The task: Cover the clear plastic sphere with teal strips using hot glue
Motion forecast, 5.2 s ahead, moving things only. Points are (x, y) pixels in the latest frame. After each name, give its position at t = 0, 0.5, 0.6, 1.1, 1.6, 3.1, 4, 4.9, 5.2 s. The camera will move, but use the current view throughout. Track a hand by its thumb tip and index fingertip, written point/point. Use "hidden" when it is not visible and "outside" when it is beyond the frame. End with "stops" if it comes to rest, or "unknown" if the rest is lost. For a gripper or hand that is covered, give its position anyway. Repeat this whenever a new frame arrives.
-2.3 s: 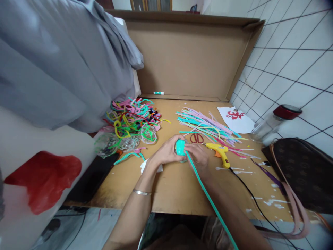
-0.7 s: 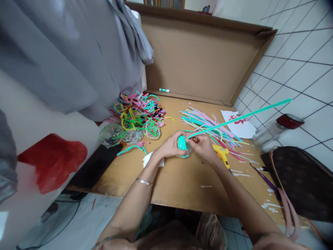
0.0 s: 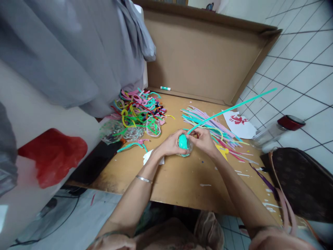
long teal pipe cleaner strip: (231, 108) (226, 108) (235, 116) (233, 116) (233, 115) (230, 122) (232, 128) (222, 131) (226, 129)
right hand: (187, 136)/(187, 136) (187, 137)/(186, 136) (187, 137)/(186, 136) (188, 138)/(185, 138) (187, 137)/(187, 137) (189, 133)/(188, 137) (188, 134)/(186, 136) (194, 145)/(187, 140) (193, 146)/(186, 140)

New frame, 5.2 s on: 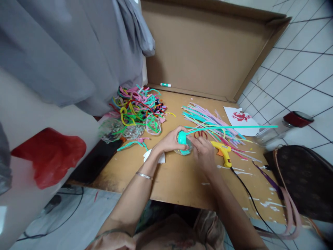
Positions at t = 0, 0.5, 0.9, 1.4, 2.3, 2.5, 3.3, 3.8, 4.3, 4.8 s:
long teal pipe cleaner strip: (230, 127) (227, 127) (227, 132) (227, 124) (224, 122) (224, 124) (227, 124) (228, 124) (228, 125) (224, 126)
yellow hot glue gun: (223, 150) (219, 147) (221, 148) (217, 139) (210, 134) stops
right hand: (194, 144)/(187, 138) (211, 147)/(214, 143) (218, 152)/(229, 154) (211, 145)/(220, 145) (209, 140)/(214, 140) stops

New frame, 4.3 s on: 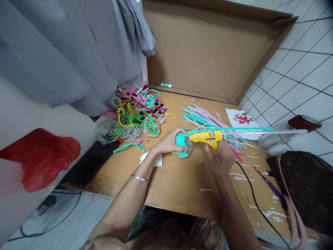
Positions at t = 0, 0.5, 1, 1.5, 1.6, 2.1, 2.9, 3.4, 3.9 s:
yellow hot glue gun: (208, 138) (208, 138) (209, 138) (208, 138) (208, 138) (209, 138) (211, 138) (213, 148) (209, 155)
right hand: (208, 145)/(213, 144) (208, 144)/(213, 145) (209, 144)/(213, 144) (209, 144)/(213, 144) (209, 144)/(213, 144) (209, 145)/(212, 144) (208, 144)/(212, 145) (209, 152)/(214, 156) (205, 155)/(214, 152)

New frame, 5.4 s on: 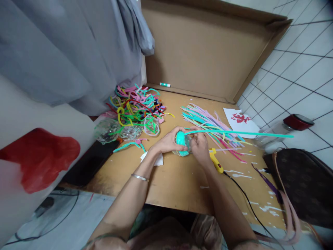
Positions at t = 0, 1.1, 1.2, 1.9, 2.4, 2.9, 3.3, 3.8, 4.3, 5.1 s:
long teal pipe cleaner strip: (238, 133) (231, 124) (234, 121) (222, 131) (225, 134) (219, 127) (230, 131) (239, 130) (254, 153) (251, 152)
right hand: (192, 141)/(189, 128) (194, 142)/(188, 134) (193, 142)/(188, 132) (191, 143)/(189, 134) (207, 137)/(208, 134) (208, 137)/(208, 132) (206, 136)/(204, 137) (200, 131)/(198, 130) (198, 140)/(192, 140) (196, 142)/(189, 141)

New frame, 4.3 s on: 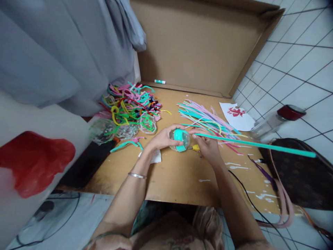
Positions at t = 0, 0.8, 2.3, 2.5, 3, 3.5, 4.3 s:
long teal pipe cleaner strip: (249, 144) (246, 144) (228, 147) (216, 152) (217, 148) (217, 155) (246, 148)
yellow hot glue gun: (199, 148) (199, 148) (199, 148) (199, 148) (204, 148) (207, 147) (215, 157)
right hand: (194, 135)/(188, 135) (192, 137)/(186, 136) (194, 133)/(193, 130) (205, 142)/(207, 140) (204, 152)/(211, 152) (207, 150)/(212, 149) (191, 134)/(189, 138)

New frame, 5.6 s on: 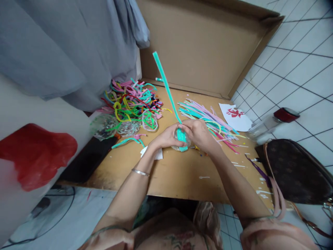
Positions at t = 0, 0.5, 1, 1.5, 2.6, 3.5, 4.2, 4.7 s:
long teal pipe cleaner strip: (167, 87) (158, 88) (184, 83) (202, 85) (187, 84) (205, 87) (206, 87) (203, 85)
yellow hot glue gun: (215, 154) (210, 149) (207, 146) (211, 145) (207, 130) stops
left hand: (185, 145)/(186, 133) (183, 142)/(183, 131) (182, 139)/(180, 127) (181, 140)/(180, 127) (182, 142)/(183, 130) stops
right hand: (178, 124)/(182, 134) (176, 122)/(174, 125) (204, 150)/(214, 149) (208, 150)/(215, 149) (204, 135)/(208, 133) stops

